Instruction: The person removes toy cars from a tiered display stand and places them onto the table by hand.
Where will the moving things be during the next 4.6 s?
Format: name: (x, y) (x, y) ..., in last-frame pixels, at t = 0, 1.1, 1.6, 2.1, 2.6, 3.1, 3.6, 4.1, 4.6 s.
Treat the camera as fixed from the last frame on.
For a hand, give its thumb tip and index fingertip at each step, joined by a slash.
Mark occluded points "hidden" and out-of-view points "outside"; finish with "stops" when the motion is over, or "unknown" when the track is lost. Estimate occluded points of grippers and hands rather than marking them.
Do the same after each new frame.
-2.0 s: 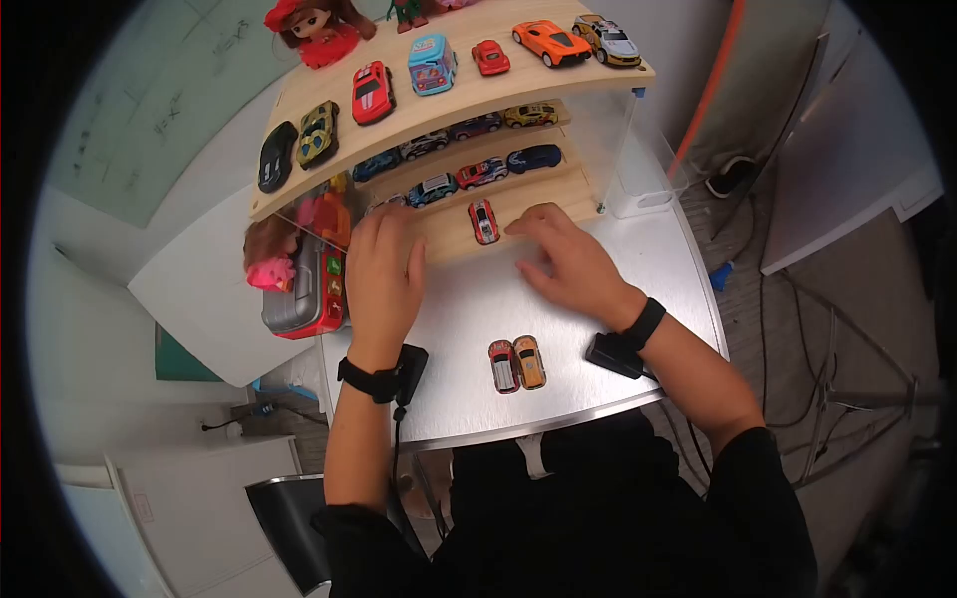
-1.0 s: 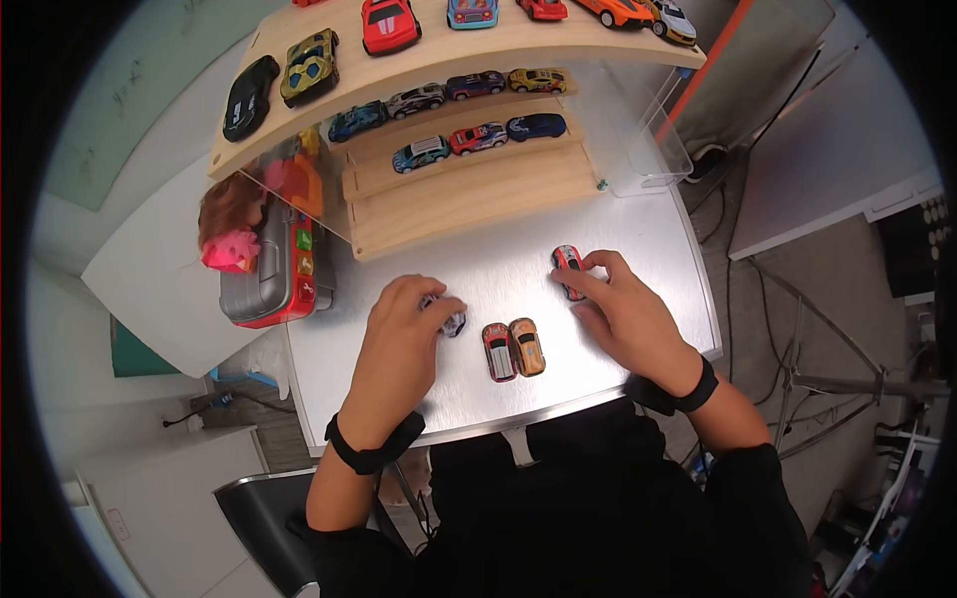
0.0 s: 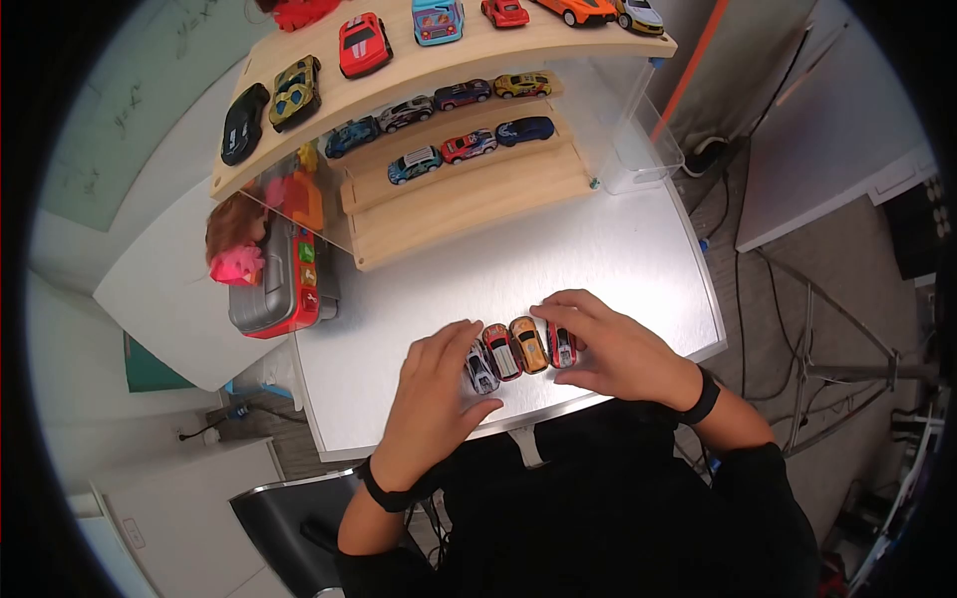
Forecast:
teal toy car with white roof: (414, 164) (399, 190) (475, 286) (477, 286) (477, 285) (477, 287) (479, 282) (483, 285) (412, 325)
red and blue toy car: (468, 145) (468, 145) (468, 145) (454, 150) (504, 236) (502, 267) (503, 264) (503, 261) (611, 309)
dark blue toy car: (525, 130) (525, 130) (525, 130) (525, 130) (525, 130) (524, 128) (527, 233) (525, 263) (635, 318)
left hand: (489, 401)/(479, 327) (435, 233)/(442, 253) (453, 244)/(445, 233) (481, 280)/(471, 255) (484, 305)/(470, 258) (479, 306)/(478, 238) (459, 291)/(475, 250) (460, 294)/(488, 276) (389, 334)/(413, 315)
right hand: (561, 375)/(538, 310) (429, 199)/(409, 177) (468, 243)/(462, 206) (487, 149)/(465, 129) (520, 252)/(519, 220) (549, 149)/(534, 120) (532, 244)/(521, 208) (514, 281)/(487, 244) (613, 331)/(610, 289)

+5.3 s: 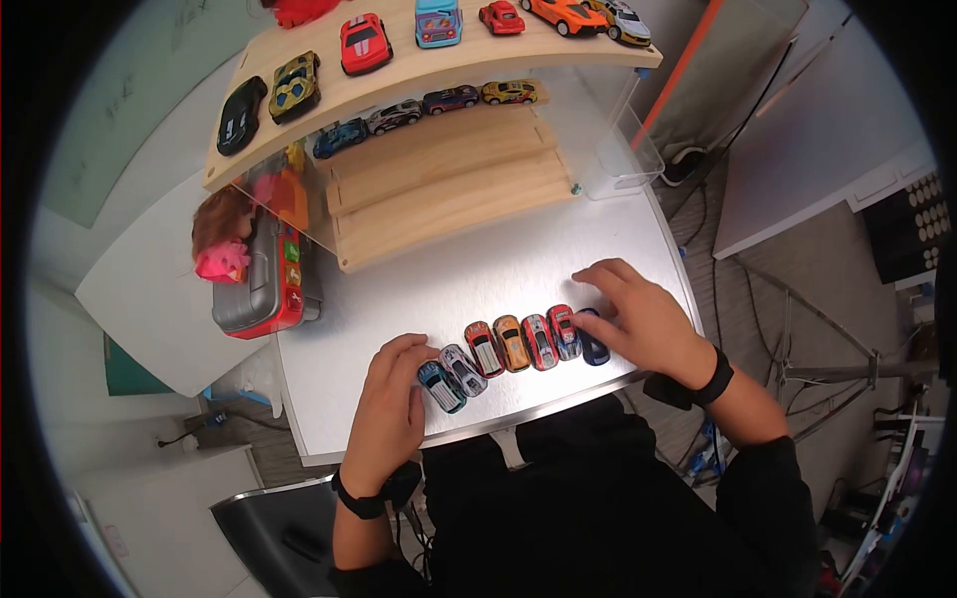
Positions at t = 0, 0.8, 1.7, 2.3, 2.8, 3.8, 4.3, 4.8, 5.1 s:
white and black toy car: (395, 117) (395, 117) (395, 117) (415, 181) (418, 312) (431, 297) (438, 292) stops
purple toy car: (450, 99) (450, 99) (450, 99) (450, 99) (450, 99) (483, 259) (499, 279) stops
yellow toy car: (508, 93) (508, 93) (508, 93) (508, 93) (508, 93) (508, 93) (496, 94) (512, 214) (530, 266)
left hand: (412, 395)/(433, 355) (345, 150)/(355, 111) (415, 224)/(467, 177) (401, 197)/(425, 163) (395, 318)/(426, 274) (437, 313)/(424, 254) (451, 315)/(442, 256) (424, 303)/(412, 250) (414, 265)/(403, 213)
right hand: (577, 322)/(582, 282) (546, 233)/(546, 232) (545, 236)/(547, 234) (547, 236)/(548, 233) (501, 174)/(492, 146) (479, 273)/(487, 244) (516, 114)/(508, 99) (514, 230)/(517, 203) (521, 238)/(542, 227)

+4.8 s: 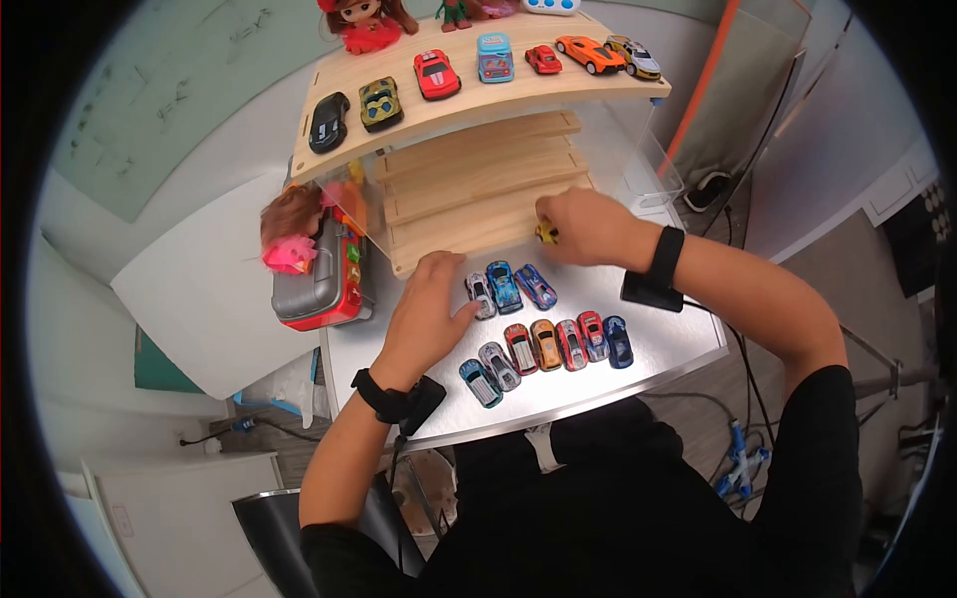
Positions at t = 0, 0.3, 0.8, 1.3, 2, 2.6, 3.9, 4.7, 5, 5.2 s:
yellow toy car: (547, 230) (561, 280) stops
grey toy car with blue and lime markings: hidden hidden hidden hidden (558, 201) (600, 262) (579, 271) stops
grey and green toy car: hidden hidden hidden hidden (527, 207) hidden (460, 292) stops
left hand: (469, 306)/(460, 258) (462, 270)/(454, 224) (403, 132)/(399, 103) (440, 113)/(409, 98) (546, 222)/(530, 193) (458, 298)/(461, 279) (426, 295)/(428, 252) (436, 288)/(435, 255) stops
right hand: (549, 244)/(551, 220) (556, 250)/(573, 242) (577, 231)/(581, 243) (581, 230)/(585, 244) (590, 208)/(572, 215) (583, 272)/(583, 255) (580, 229)/(574, 201) (515, 106)/(521, 91) (509, 115)/(514, 95) (553, 212)/(554, 184)

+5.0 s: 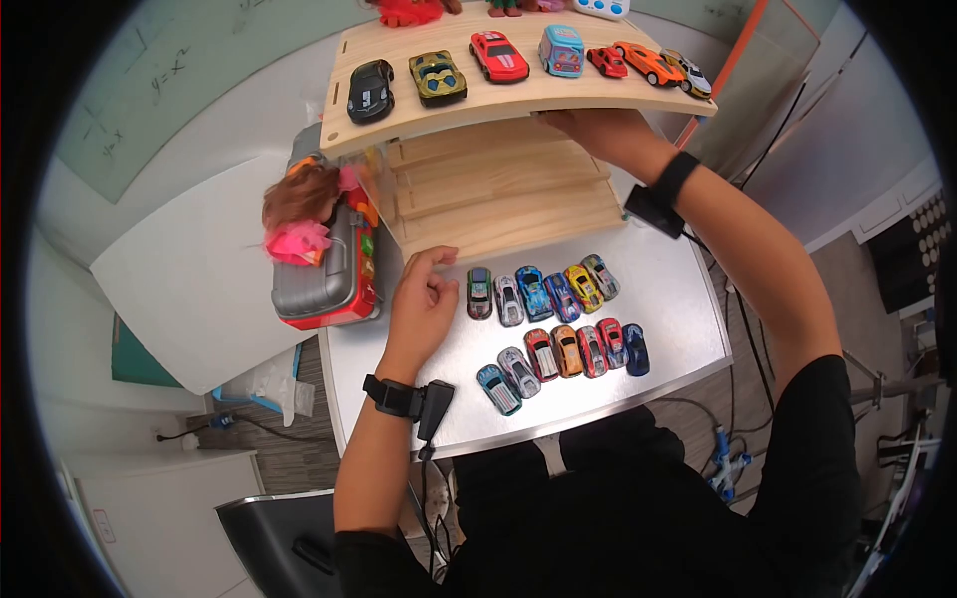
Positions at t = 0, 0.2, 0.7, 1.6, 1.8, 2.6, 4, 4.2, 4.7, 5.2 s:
camouflage toy car: hidden (560, 189) (622, 273) stops
white toy car with red and yellow markings: hidden (604, 198) (650, 280) stops
orange toy sports car: (646, 63) (646, 63) (646, 63) (646, 63) (646, 63) (686, 92) (586, 287) (589, 303) stops
silver and gold toy sports car: (686, 73) (686, 73) (686, 73) (686, 73) (686, 73) hidden (610, 283) (612, 296) stops
red toy sports car with white stripes: (498, 57) (498, 57) (498, 57) (498, 57) (498, 57) (498, 57) (498, 57) (498, 57) (494, 57) (540, 58)
light blue toy bus: (561, 51) (561, 51) (561, 51) (561, 51) (561, 51) (561, 51) (561, 51) (561, 51) (551, 54) (597, 67)
right hand: (543, 112)/(548, 92) (588, 217)/(589, 188) (638, 296)/(643, 276) (700, 211)/(705, 177) (723, 122)/(735, 67) (666, 101)/(667, 70) (585, 330)/(567, 247) (576, 156)/(576, 52) (500, 86)/(481, 18) (521, 126)/(525, 14)

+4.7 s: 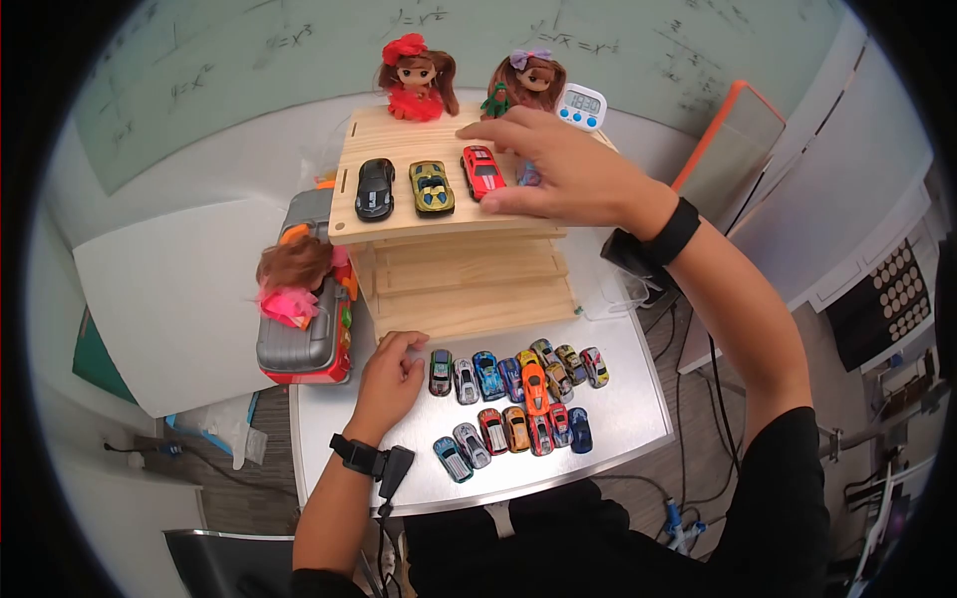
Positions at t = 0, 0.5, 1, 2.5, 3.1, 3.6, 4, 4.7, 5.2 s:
red toy sports car with white stripes: (481, 172) (519, 187) (504, 403) stops
light blue toy bus: (528, 172) (564, 194) hidden (535, 401) stops
tiny red toy car: (567, 179) (567, 179) (567, 179) (567, 179) (567, 179) (534, 301) (518, 314) (491, 337) (491, 337)
right hand: (482, 203)/(476, 132) (495, 246)/(513, 147) (504, 440)/(490, 383) (504, 358)/(495, 288) (587, 207)/(554, 199) (556, 320)/(542, 307) (545, 311)/(541, 302) (561, 330)/(560, 319) (584, 332)/(570, 327)

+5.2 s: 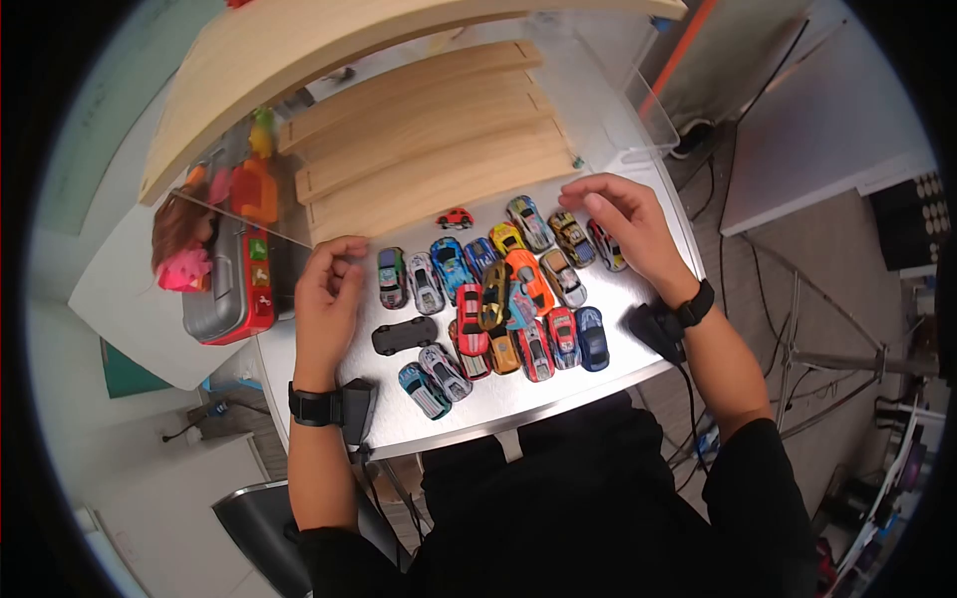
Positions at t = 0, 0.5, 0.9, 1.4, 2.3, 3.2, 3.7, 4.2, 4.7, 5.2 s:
grey and green toy car: (392, 277) (392, 277) (392, 277) (392, 277) (392, 277) (390, 274) (390, 275) (380, 274) (369, 274) (382, 283)
left hand: (357, 266)/(360, 242) (347, 261)/(351, 240) (342, 261)/(345, 242) (344, 262)/(348, 243) (369, 285)/(368, 257) (394, 305)/(379, 246) (401, 312)/(384, 241) (398, 309)/(377, 245) (379, 300)/(369, 240) (390, 303)/(374, 242)
right hand: (584, 198)/(565, 190) (572, 216)/(559, 204) (572, 216)/(562, 211) (574, 219)/(565, 213) (571, 218)/(566, 214) (570, 222)/(565, 216) (570, 220)/(563, 214) stops

